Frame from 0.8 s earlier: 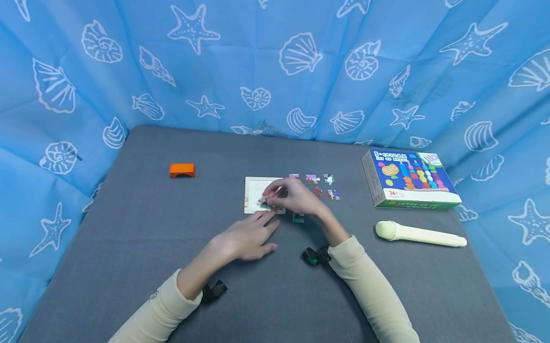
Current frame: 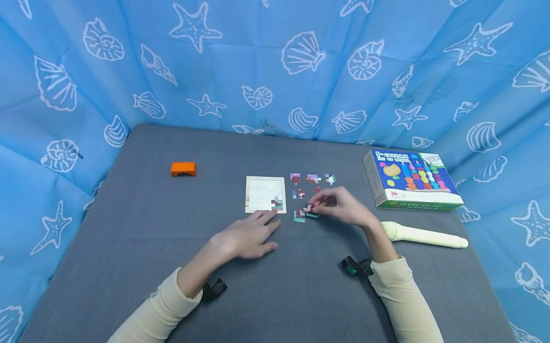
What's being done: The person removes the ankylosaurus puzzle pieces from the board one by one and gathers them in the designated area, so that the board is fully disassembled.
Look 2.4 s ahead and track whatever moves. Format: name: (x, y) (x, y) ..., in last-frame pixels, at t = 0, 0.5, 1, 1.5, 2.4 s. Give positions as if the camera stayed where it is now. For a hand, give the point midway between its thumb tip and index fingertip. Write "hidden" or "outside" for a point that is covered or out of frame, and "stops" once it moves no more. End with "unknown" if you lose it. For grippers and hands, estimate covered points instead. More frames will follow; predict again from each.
right hand: (317, 208) (324, 213) (313, 206) (288, 204) (290, 199)

